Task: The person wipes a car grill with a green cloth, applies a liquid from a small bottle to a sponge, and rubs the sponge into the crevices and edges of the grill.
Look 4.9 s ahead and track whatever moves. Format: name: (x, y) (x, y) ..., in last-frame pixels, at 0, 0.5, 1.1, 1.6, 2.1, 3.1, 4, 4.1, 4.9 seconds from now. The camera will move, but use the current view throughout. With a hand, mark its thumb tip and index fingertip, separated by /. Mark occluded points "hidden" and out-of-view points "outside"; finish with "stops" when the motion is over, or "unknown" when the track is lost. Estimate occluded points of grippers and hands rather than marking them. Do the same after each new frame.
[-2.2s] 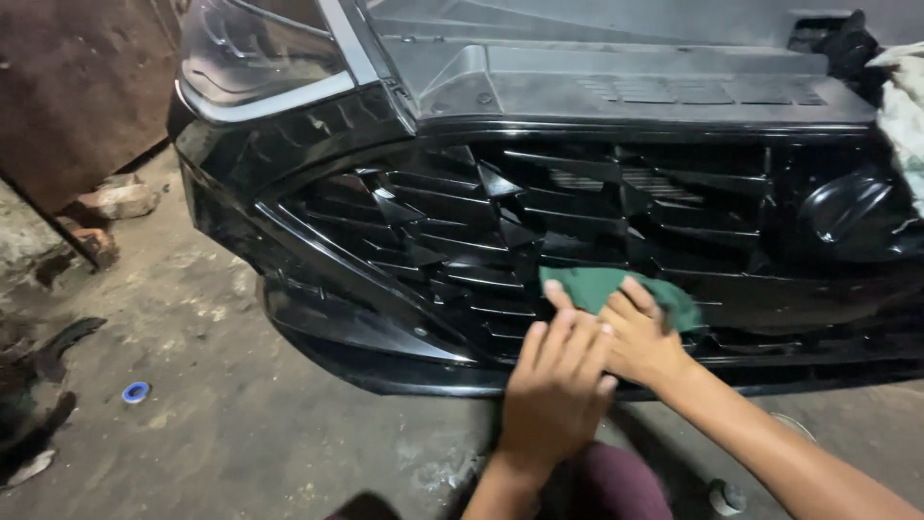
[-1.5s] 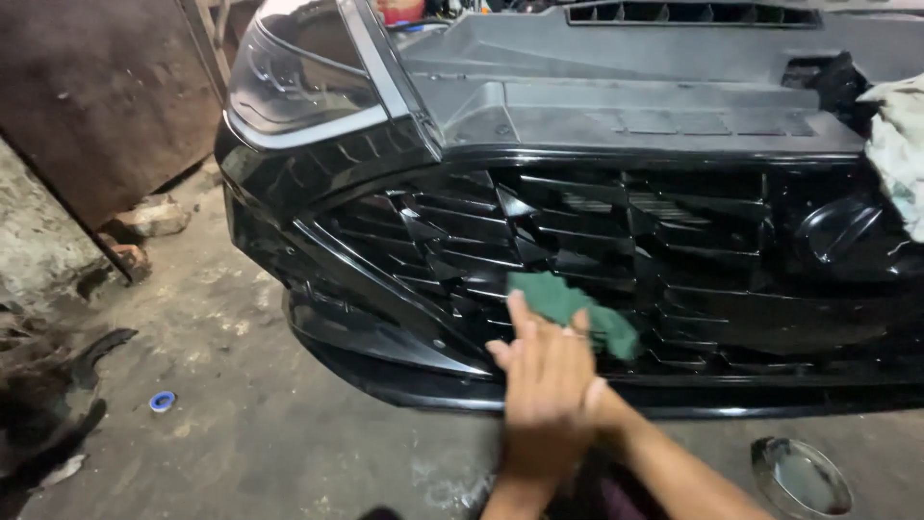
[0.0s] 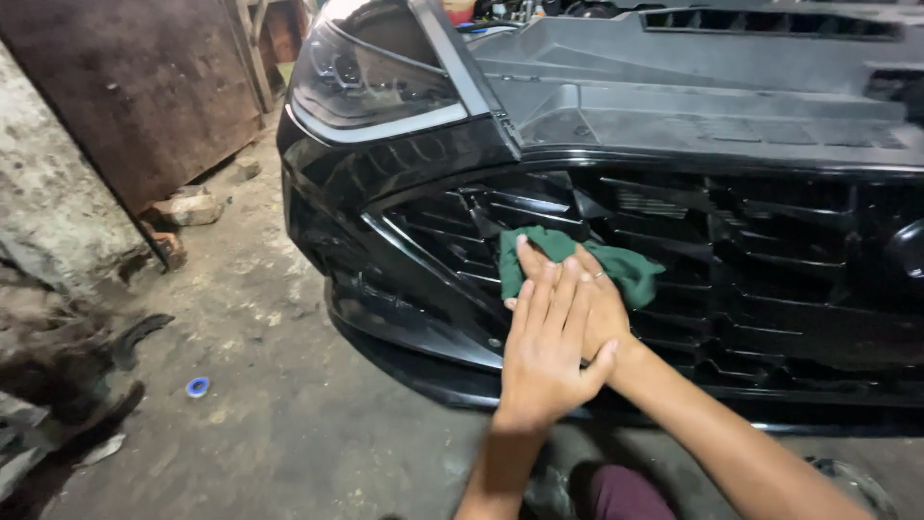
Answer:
green cloth: (575, 263) (584, 258) (548, 222) (519, 221) (517, 221) (490, 244) (479, 246) (467, 242) (450, 249)
left hand: (612, 339)/(583, 277) (623, 340)/(607, 285) (600, 290)/(562, 230) (563, 280)/(524, 229) (557, 282)/(523, 228) (519, 292)/(486, 250) (507, 294)/(473, 248) (487, 287)/(458, 243) (475, 305)/(451, 267)
right hand: (561, 294)/(556, 254) (559, 294)/(550, 254) (491, 250)/(496, 199) (519, 209)/(481, 193) (484, 249)/(464, 220) (433, 264)/(431, 218) (455, 255)/(431, 220) (404, 280)/(417, 217) (418, 294)/(406, 253)

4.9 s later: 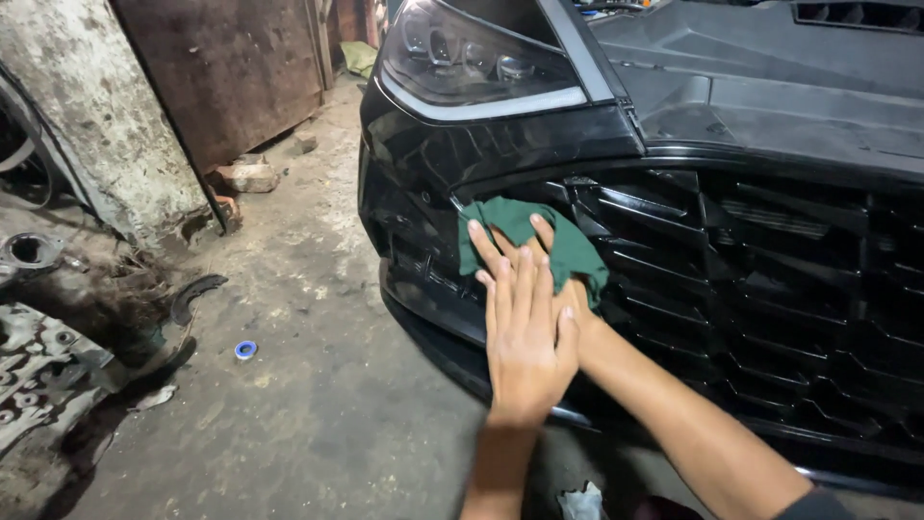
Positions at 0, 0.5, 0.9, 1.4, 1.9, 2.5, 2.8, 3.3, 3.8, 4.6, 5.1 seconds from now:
green cloth: (531, 243) (532, 265) (541, 264) (557, 279) (583, 322) (607, 339) (577, 303) (667, 302) (645, 211) (665, 228) (675, 226)
left hand: (567, 307)/(546, 262) (564, 330)/(559, 279) (572, 337)/(565, 293) (594, 353)/(573, 302) (644, 390)/(614, 348) (634, 397)/(626, 350) (606, 356)/(592, 305) (658, 369)/(622, 314) (642, 347)/(617, 293) (631, 350)/(604, 294) (654, 358)/(626, 301)
right hand: (490, 286)/(484, 241) (478, 295)/(498, 239) (510, 321)/(527, 261) (510, 327)/(511, 278) (558, 363)/(550, 321) (588, 354)/(590, 327) (562, 318)/(567, 297) (625, 324)/(639, 304) (620, 253)/(655, 202) (629, 266)/(668, 210) (644, 266)/(692, 207)

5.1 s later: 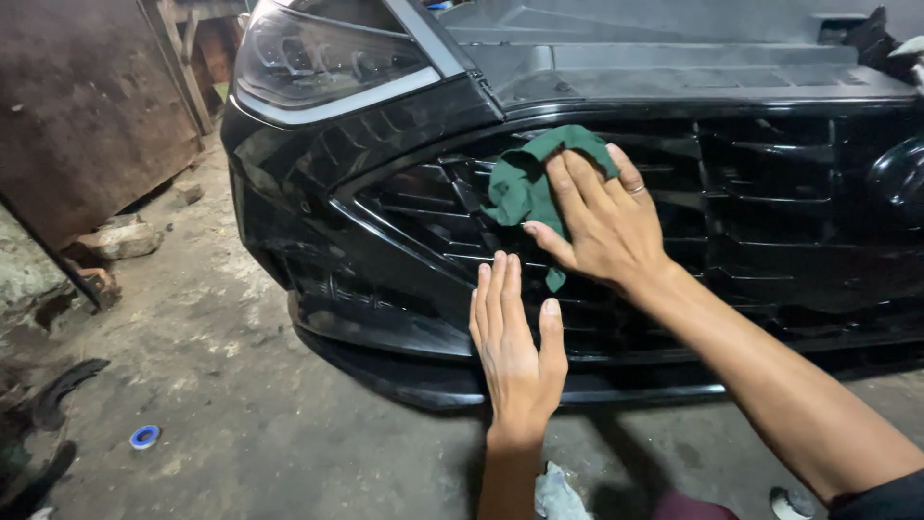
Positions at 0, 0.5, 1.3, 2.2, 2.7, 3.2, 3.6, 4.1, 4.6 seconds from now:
green cloth: (543, 178) (564, 183) (652, 214) outside outside outside outside outside outside
small gray sponge piece: hidden hidden hidden (849, 432) (798, 424) (846, 424) (859, 452) (861, 459) (834, 471)
left hand: (550, 304)/(515, 258) (574, 305)/(544, 258) (617, 307)/(593, 261) (785, 466)/(796, 511) (839, 489)/(826, 518) (835, 492)/(830, 512) (834, 488)/(825, 517) (833, 482)/(823, 511) (830, 480)/(832, 507)
right hand: (526, 222)/(552, 158) (554, 219)/(576, 161) (660, 238)/(646, 205) (870, 454)/(850, 443) (787, 429)/(798, 433) (859, 433)/(854, 434) (874, 465)/(867, 462) (861, 468)/(858, 460) (837, 479)/(835, 478)

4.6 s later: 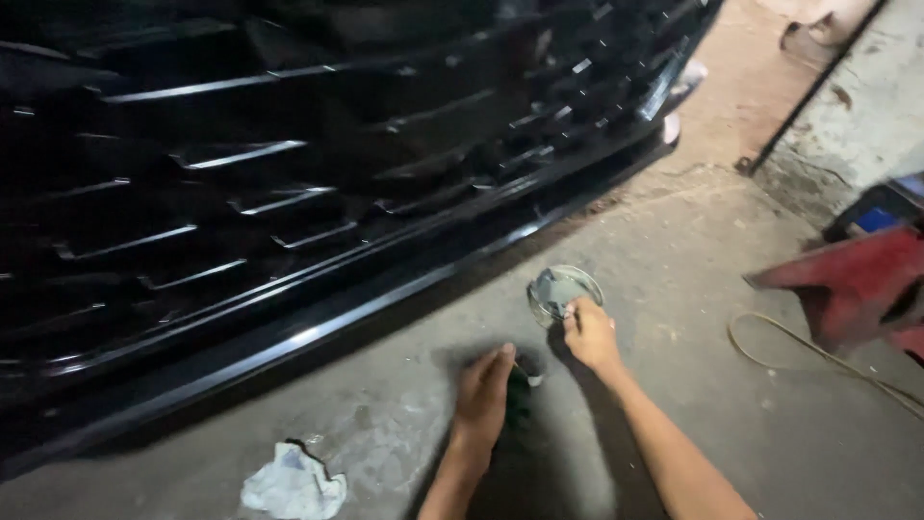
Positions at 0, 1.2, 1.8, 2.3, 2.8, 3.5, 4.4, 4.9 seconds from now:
green cloth: (517, 404) outside outside outside outside outside outside outside
small gray sponge piece: (567, 311) outside outside outside outside outside outside outside
left hand: (509, 344)/(515, 369) outside outside outside outside outside outside outside
right hand: (570, 317)/(569, 316) outside outside outside outside outside outside outside

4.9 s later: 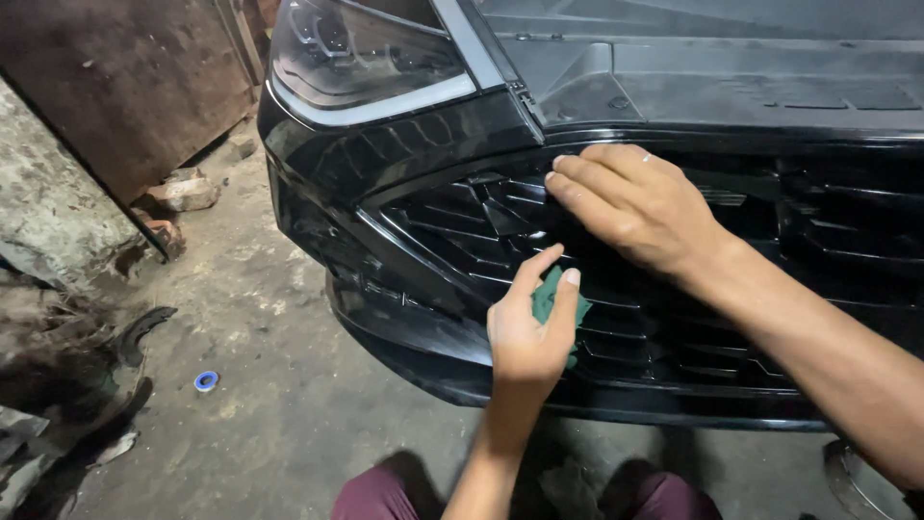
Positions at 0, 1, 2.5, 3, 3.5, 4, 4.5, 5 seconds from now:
green cloth: (557, 306) (498, 329) (493, 326) stops
small gray sponge piece: (566, 165) (554, 161) (561, 162) (541, 161) (559, 164) (549, 160) (576, 165) (555, 160)
right hand: (569, 199)/(555, 182) (569, 175)/(554, 166) (572, 181)/(554, 193) (554, 185)/(548, 190) (572, 181)/(568, 199) (549, 205)/(548, 193) (568, 205)/(569, 197) (554, 196)/(557, 195)

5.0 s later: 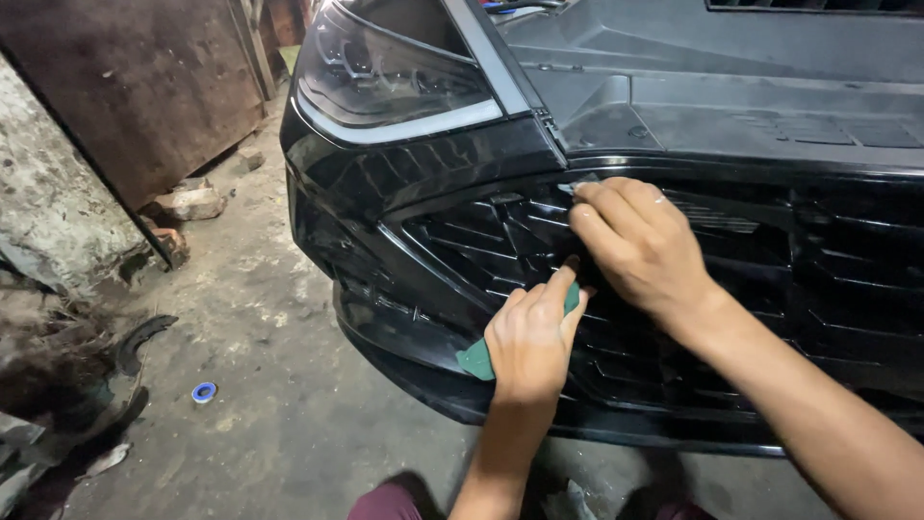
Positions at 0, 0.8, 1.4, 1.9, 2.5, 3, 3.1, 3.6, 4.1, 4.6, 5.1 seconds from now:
small gray sponge piece: (580, 185) (598, 191) (596, 194) (575, 186) (572, 188) (597, 197) (569, 189) (600, 196) (638, 182) (608, 191) (587, 187)
right hand: (579, 219)/(580, 218) (595, 232)/(596, 224) (589, 232)/(593, 226) (574, 220)/(578, 219) (572, 223)/(572, 214) (600, 239)/(601, 228) (577, 228)/(578, 217) (598, 232)/(599, 222) (654, 198)/(643, 181) (639, 204)/(608, 195) (609, 203)/(590, 190)

